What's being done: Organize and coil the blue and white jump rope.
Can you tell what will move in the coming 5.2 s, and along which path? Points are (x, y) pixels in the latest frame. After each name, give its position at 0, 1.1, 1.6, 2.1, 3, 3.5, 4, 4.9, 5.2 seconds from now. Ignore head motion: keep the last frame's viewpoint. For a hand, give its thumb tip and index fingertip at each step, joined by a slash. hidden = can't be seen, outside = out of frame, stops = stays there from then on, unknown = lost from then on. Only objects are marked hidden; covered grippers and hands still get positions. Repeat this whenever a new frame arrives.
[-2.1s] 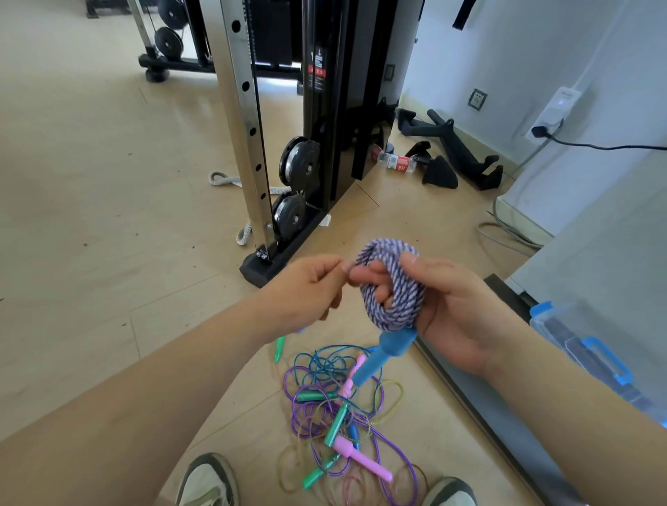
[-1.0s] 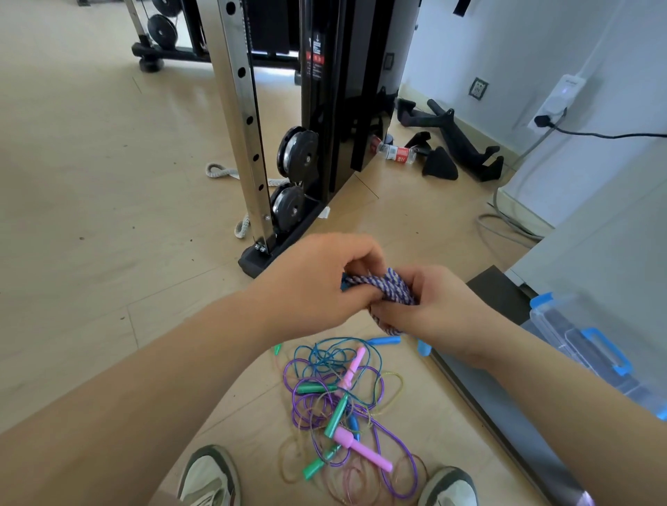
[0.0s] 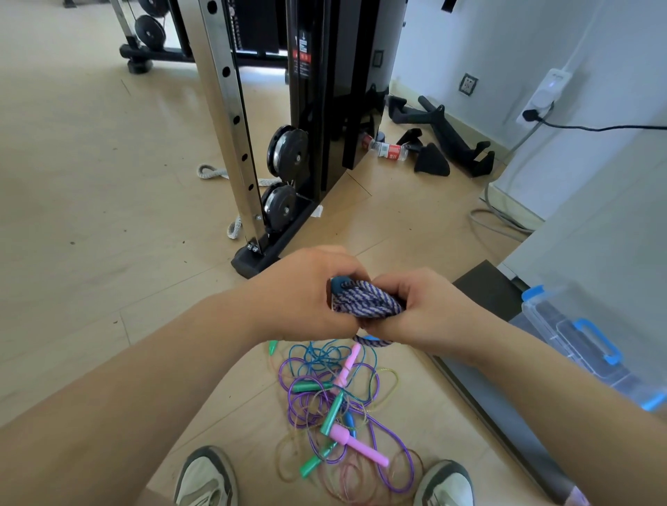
blue and white jump rope: (367, 302) (376, 302) (370, 327) (339, 311) (346, 304) (358, 289) (368, 279) (365, 284) (364, 283)
left hand: (356, 321)/(369, 294) (364, 311)/(341, 295) (313, 270)/(329, 249) (311, 236)/(321, 226) (295, 221)/(295, 215) (315, 230)/(312, 236) (407, 280)/(376, 250) (382, 312)/(359, 259) (384, 292)/(367, 258)
right hand: (371, 326)/(363, 319) (377, 301)/(368, 287) (385, 309)/(375, 311) (351, 292)/(350, 296) (365, 285)/(353, 284) (377, 269)/(356, 255) (381, 273)/(378, 266) (372, 269)/(370, 267) (380, 282)/(378, 266)

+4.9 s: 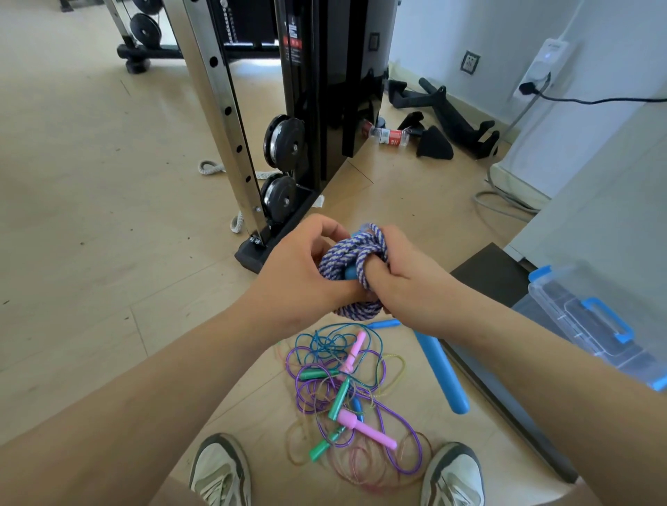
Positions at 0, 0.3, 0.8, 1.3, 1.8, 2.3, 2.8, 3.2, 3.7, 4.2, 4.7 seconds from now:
blue and white jump rope: (356, 266) (355, 265) (357, 263) (370, 260) (388, 254) (378, 250) (412, 241) (379, 251) (379, 259) (376, 269) (379, 280)
left hand: (374, 293)/(350, 242) (375, 272)/(357, 240) (341, 274)/(349, 239) (341, 249)/(353, 248) (375, 269)/(353, 262) (370, 262)/(327, 301) (364, 306)/(377, 285) (370, 293)/(355, 258) (357, 283)/(359, 261) (370, 275)/(361, 270) (346, 292)/(354, 271)
right hand: (362, 251)/(362, 250) (372, 264)/(369, 248) (370, 259)/(350, 241) (370, 256)/(371, 264) (399, 248)/(406, 228) (399, 246)/(395, 236) (435, 254)/(426, 248) (389, 254)/(386, 238) (380, 262)/(381, 262) (378, 276)/(381, 287) (385, 290)/(390, 287)

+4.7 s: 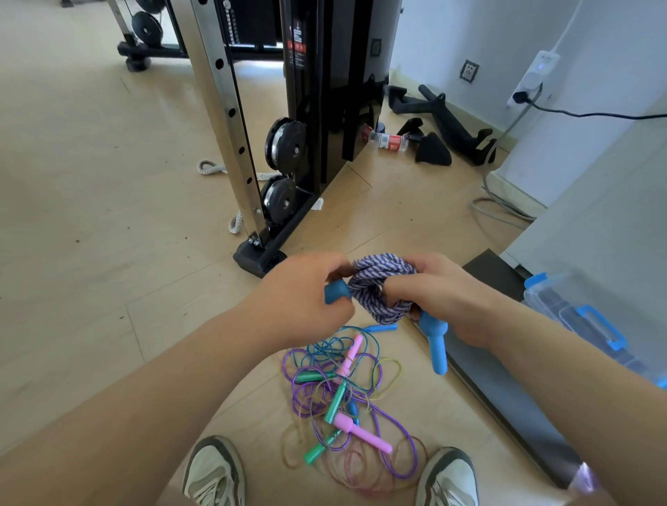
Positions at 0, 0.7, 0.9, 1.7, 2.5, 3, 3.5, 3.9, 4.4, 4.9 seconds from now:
blue and white jump rope: (381, 285) (363, 294) (364, 287) (352, 281) (385, 277) (381, 273) (375, 273) (375, 269) (376, 275) (385, 270)
left hand: (348, 296)/(357, 276) (353, 319)/(357, 304) (365, 301)/(371, 285) (349, 276)/(337, 277) (407, 301)/(390, 279) (388, 290)/(386, 269) (376, 291)/(373, 268) (370, 288)/(373, 265) (365, 280)/(370, 271) (382, 283)/(379, 268)
right hand: (388, 295)/(393, 292) (369, 308)/(369, 299) (377, 300)/(373, 292) (391, 279)/(388, 284) (407, 231)/(405, 243) (396, 269)/(393, 245) (384, 284)/(379, 245) (389, 279)/(378, 242) (422, 247)/(370, 247) (401, 262)/(387, 244)

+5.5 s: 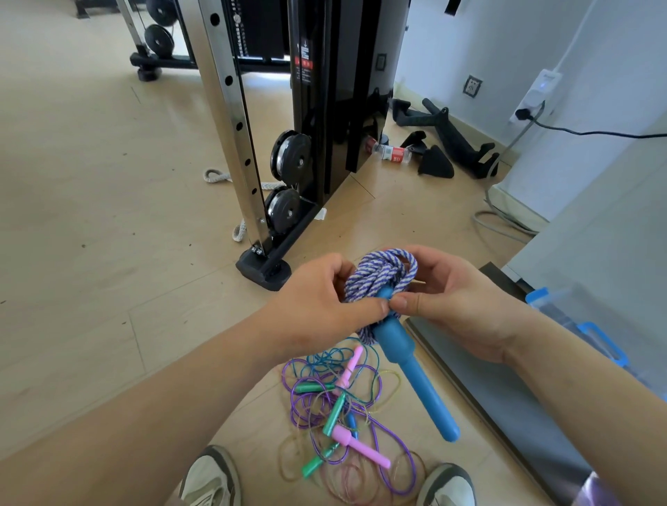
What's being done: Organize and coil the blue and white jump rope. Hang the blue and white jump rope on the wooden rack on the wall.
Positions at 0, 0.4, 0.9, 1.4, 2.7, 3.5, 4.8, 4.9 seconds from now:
blue and white jump rope: (379, 287) (377, 293) (378, 287) (374, 296) (391, 310) (497, 91) outside outside
left hand: (385, 305)/(365, 286) (376, 305)/(377, 279) (372, 303)/(381, 264) (364, 295)/(373, 282) (414, 234)/(424, 186) unknown
right hand: (393, 305)/(379, 264) (386, 303)/(384, 266) (379, 299)/(382, 270) (382, 311)/(369, 277) (435, 207)/(427, 215) unknown

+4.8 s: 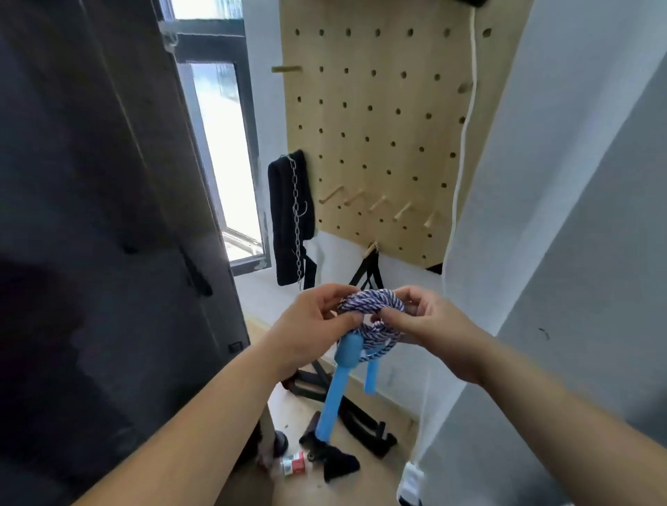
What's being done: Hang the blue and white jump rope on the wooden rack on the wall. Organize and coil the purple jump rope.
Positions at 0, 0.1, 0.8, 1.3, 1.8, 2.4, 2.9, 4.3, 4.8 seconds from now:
blue and white jump rope: (370, 321) (361, 308) (321, 243) (325, 248) (342, 233) (327, 224) (327, 224) hidden hidden
left hand: (357, 317)/(362, 296) (345, 288)/(352, 270) (324, 193)/(329, 186) (316, 195)/(322, 189) (324, 189)/(323, 185) (296, 226)/(301, 217) (268, 438)/(269, 430) unknown
right hand: (382, 312)/(381, 307) (371, 282)/(371, 281) (337, 196)/(340, 187) (324, 196)/(325, 190) (339, 183)/(344, 180) (314, 206)/(318, 209) (269, 408)/(273, 412) unknown

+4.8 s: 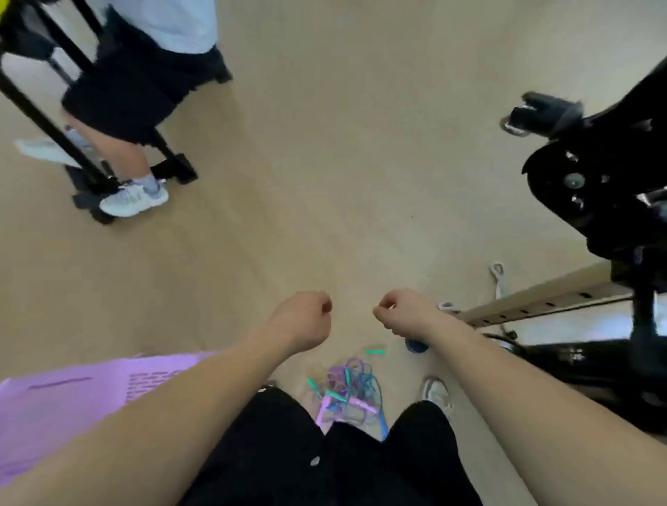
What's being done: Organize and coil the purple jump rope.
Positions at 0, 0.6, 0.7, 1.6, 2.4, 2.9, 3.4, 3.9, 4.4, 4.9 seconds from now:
purple jump rope with pink handles: (344, 394) (344, 394) (344, 394) (344, 394) (341, 391) (337, 390) (340, 402) (344, 424) (354, 424) (348, 419)
left hand: (322, 312)/(326, 313) (378, 410)/(374, 414) (376, 414)/(372, 416) (338, 395)/(338, 393) (334, 385)/(334, 386) (331, 384)/(337, 386) (356, 411)/(352, 405) (385, 424)/(386, 416) (369, 402)/(368, 405) (394, 397)/(389, 400)
right hand: (377, 309)/(380, 317) (428, 431)/(423, 455) (426, 441)/(417, 468) (341, 407)/(337, 409) (328, 398)/(332, 396) (330, 399)/(332, 396) (368, 419)/(369, 416) (375, 431)/(380, 428) (404, 446)/(392, 456) (381, 420)/(372, 416)

